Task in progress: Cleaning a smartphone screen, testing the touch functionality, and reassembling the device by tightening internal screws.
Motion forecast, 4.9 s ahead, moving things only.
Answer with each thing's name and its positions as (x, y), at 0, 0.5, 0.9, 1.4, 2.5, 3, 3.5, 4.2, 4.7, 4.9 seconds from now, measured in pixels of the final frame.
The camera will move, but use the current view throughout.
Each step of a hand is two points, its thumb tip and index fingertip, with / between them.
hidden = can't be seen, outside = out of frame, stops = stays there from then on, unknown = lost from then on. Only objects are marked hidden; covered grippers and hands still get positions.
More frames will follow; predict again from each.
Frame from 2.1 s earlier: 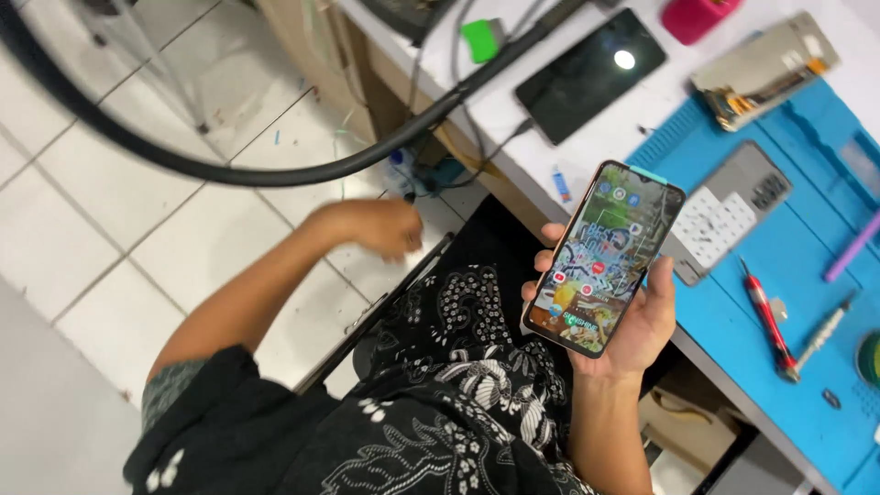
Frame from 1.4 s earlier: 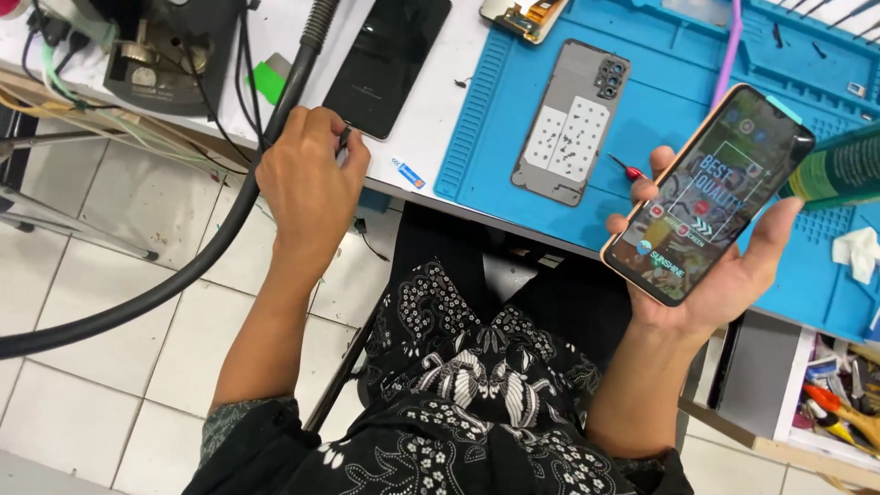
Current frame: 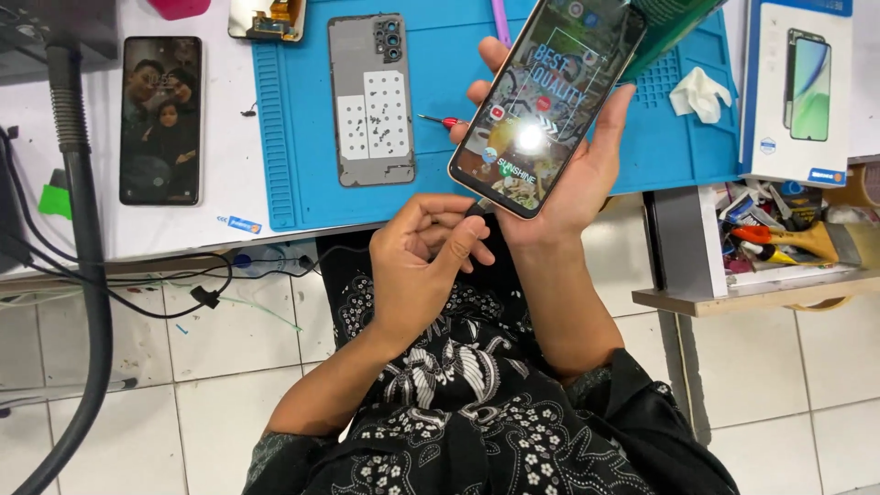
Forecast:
peach smartphone with no back cover: (547, 102) (544, 109) (545, 120) (522, 138) (519, 141) (521, 145) (494, 172) (491, 174) (490, 173) (500, 145)
black charging cable: (474, 210) (470, 224) (475, 247) (472, 265) (471, 268) (470, 271) hidden hidden hidden (454, 271)
left hand: (478, 223)/(470, 209) (469, 229)/(461, 223) (461, 248)/(456, 239) (390, 225)/(420, 227) (390, 229)/(420, 230) (392, 234)/(420, 237) (517, 216)/(515, 107) (456, 268)/(468, 176) (451, 266)/(464, 178) (405, 244)/(382, 185)
right hand: (626, 91)/(512, 41) (616, 107)/(464, 75) (632, 123)/(466, 93) (609, 142)/(451, 126) (602, 142)/(447, 133) (606, 149)/(452, 131) (548, 196)/(491, 120) (568, 167)/(475, 120) (566, 165)/(455, 126) (573, 141)/(446, 121)

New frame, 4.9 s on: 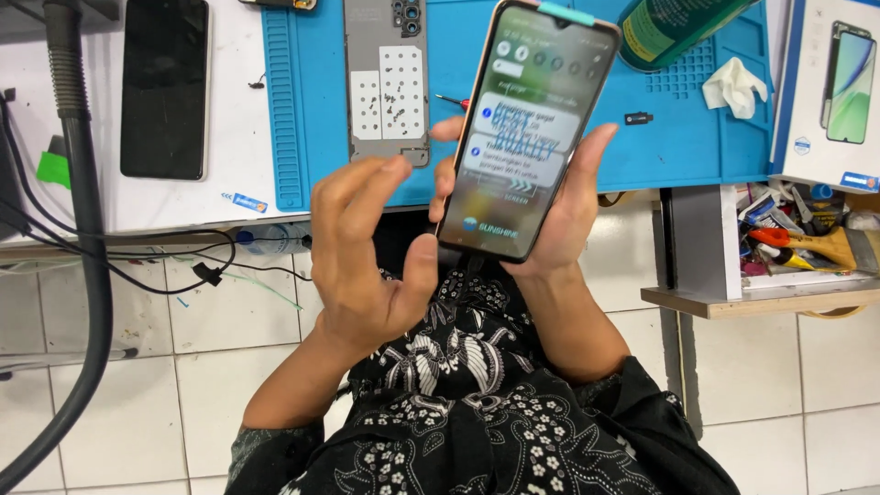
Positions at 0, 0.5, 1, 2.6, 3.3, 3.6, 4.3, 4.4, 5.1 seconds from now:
peach smartphone with no back cover: (528, 131) (385, 138) (136, 209) outside (192, 186) (208, 174) outside outside outside
black charging cable: (474, 265) (362, 281) (194, 343) (79, 388) (195, 328) (283, 303) (71, 412) (55, 420) (34, 416)
left hand: (423, 233)/(402, 169) (353, 286)/(344, 293) (169, 372)/(194, 357) unknown
right hand: (608, 130)/(471, 101) (464, 130)/(330, 116) (178, 182)/(89, 185) (34, 206)/outside (268, 168)/(128, 181) (294, 164)/(150, 175) outside outside outside

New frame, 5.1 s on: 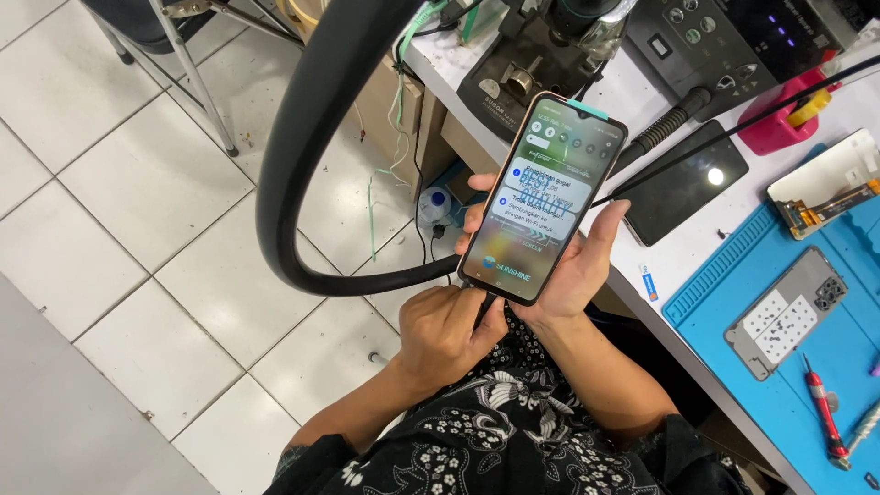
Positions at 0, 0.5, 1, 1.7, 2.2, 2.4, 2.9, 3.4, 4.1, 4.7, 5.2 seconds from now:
peach smartphone with no back cover: (542, 198) (566, 190) (583, 193) (586, 200) (606, 205) (611, 209) (616, 218) (620, 223) stops
black charging cable: (488, 304) (490, 311) (499, 300) (505, 300) (514, 303) (516, 305) (524, 314) stops
left hand: (499, 298)/(476, 313) (506, 306)/(488, 312) (504, 304)/(504, 291) (521, 306)/(502, 329) (530, 310)/(521, 323) (530, 311)/(525, 322) (543, 318)/(532, 332) stops
right hand: (624, 204)/(500, 169) (648, 202)/(520, 159) (666, 207)/(536, 158) (667, 216)/(539, 171) (684, 228)/(556, 177) (684, 232)/(553, 184) (694, 238)/(555, 195) (698, 241)/(555, 200) (692, 242)/(548, 205) (692, 242)/(558, 202) (696, 242)/(557, 203)

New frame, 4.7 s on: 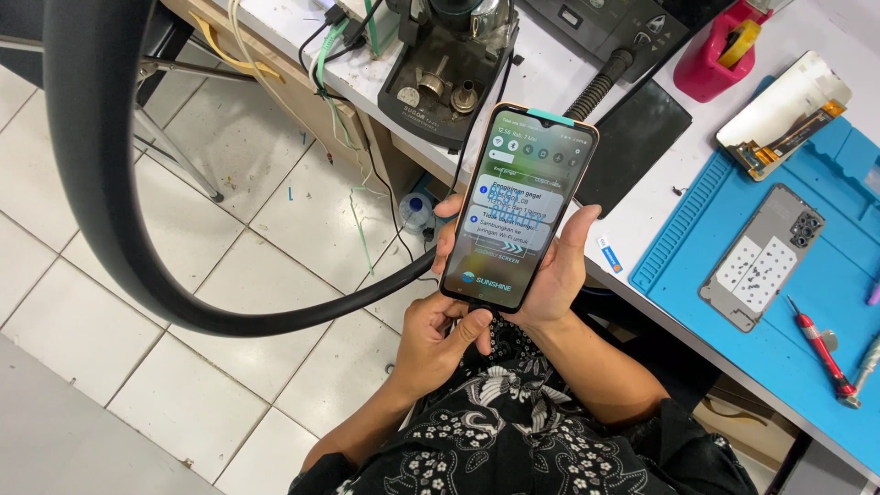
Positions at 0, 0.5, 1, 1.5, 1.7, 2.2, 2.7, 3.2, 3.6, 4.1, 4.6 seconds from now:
peach smartphone with no back cover: (520, 208) (522, 207) (523, 209) (521, 209) (523, 209) (521, 209) (521, 209) (518, 208) (509, 208) (399, 172) (365, 176)
left hand: (490, 313)/(485, 325) (491, 313)/(487, 320) (492, 314)/(486, 323) (494, 313)/(490, 324) (495, 313)/(491, 325) (493, 314)/(488, 328) (493, 314)/(489, 323) (492, 313)/(486, 326) (487, 312)/(481, 330) (375, 296)/(405, 309) (390, 341)/(422, 304)
right hand: (594, 210)/(461, 195) (599, 209)/(462, 196) (599, 210)/(463, 197) (568, 202)/(470, 191) (569, 202)/(470, 188) (605, 211)/(461, 204) (596, 206)/(449, 214) (592, 206)/(451, 211) (582, 202)/(452, 202) (462, 156)/(364, 184) (382, 167)/(355, 159)

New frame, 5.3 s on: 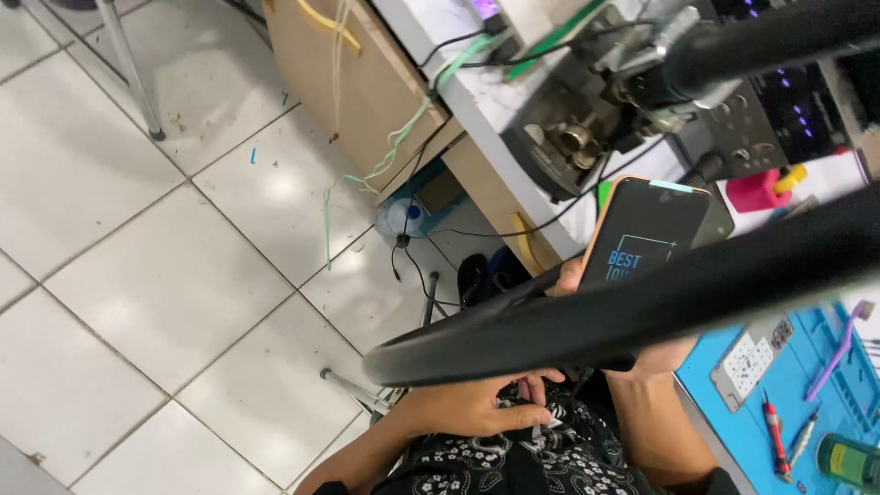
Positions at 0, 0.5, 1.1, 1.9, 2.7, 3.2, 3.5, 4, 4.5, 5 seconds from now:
peach smartphone with no back cover: (639, 261) (778, 388) outside outside outside outside outside stops
black charging cable: hidden (731, 478) outside outside hidden hidden hidden hidden hidden hidden
left hand: (551, 417)/(553, 402) (639, 439)/(628, 415) outside/(754, 458) outside/(808, 469) outside/(810, 466) outside/(798, 456) outside/(801, 460) outside/(804, 463) outside/(808, 466) outside/(808, 462)
right hand: (693, 272)/(575, 275) (839, 400)/(736, 350) outside/(813, 469) outside/(813, 481) outside/(848, 492) outside outside/(807, 478) outside/(819, 485) outside/(805, 479) outside/(809, 479)

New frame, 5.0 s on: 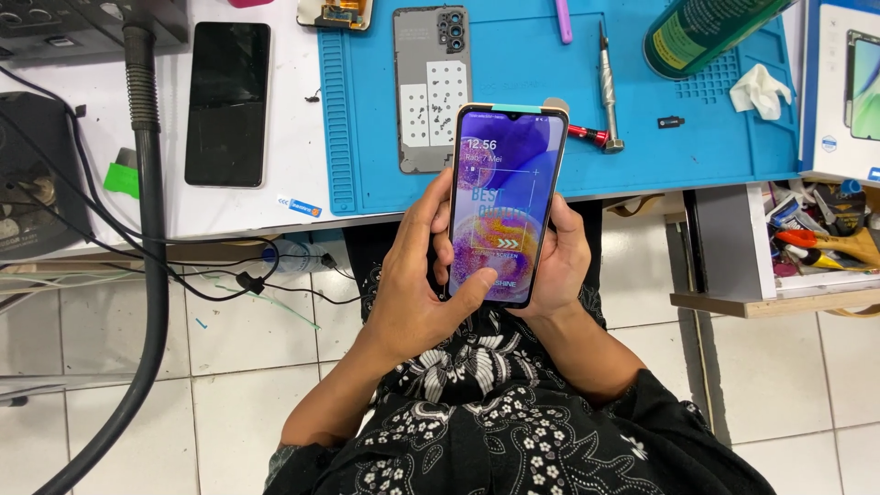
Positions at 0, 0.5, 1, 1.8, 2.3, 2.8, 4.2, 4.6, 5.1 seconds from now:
peach smartphone with no back cover: (506, 205) (526, 194) (489, 201) (427, 187) (408, 146) (374, 128) (371, 137) (370, 136) (403, 148)
black charging cable: hidden hidden hidden (437, 301) (427, 270) (411, 254) (403, 262) (403, 261) (413, 263)
silver precision screwdriver: (608, 88) (608, 88) (608, 88) (608, 88) (608, 75) (633, 63) (477, 90) (490, 112) (517, 159)
left hand: (492, 277)/(443, 172) (474, 251)/(450, 188) (498, 243)/(483, 187) (423, 185)/(423, 156) (408, 145)/(395, 109) (375, 136)/(363, 99) (366, 138)/(358, 106) (364, 138)/(356, 105) (398, 150)/(416, 136)
right hand: (551, 195)/(478, 178) (574, 184)/(489, 160) (496, 223)/(514, 139) (496, 220)/(496, 161) (614, 90)/(621, 98) (631, 79)/(643, 81) (496, 104)/(496, 95) (510, 124)/(509, 118) (538, 157)/(531, 148)

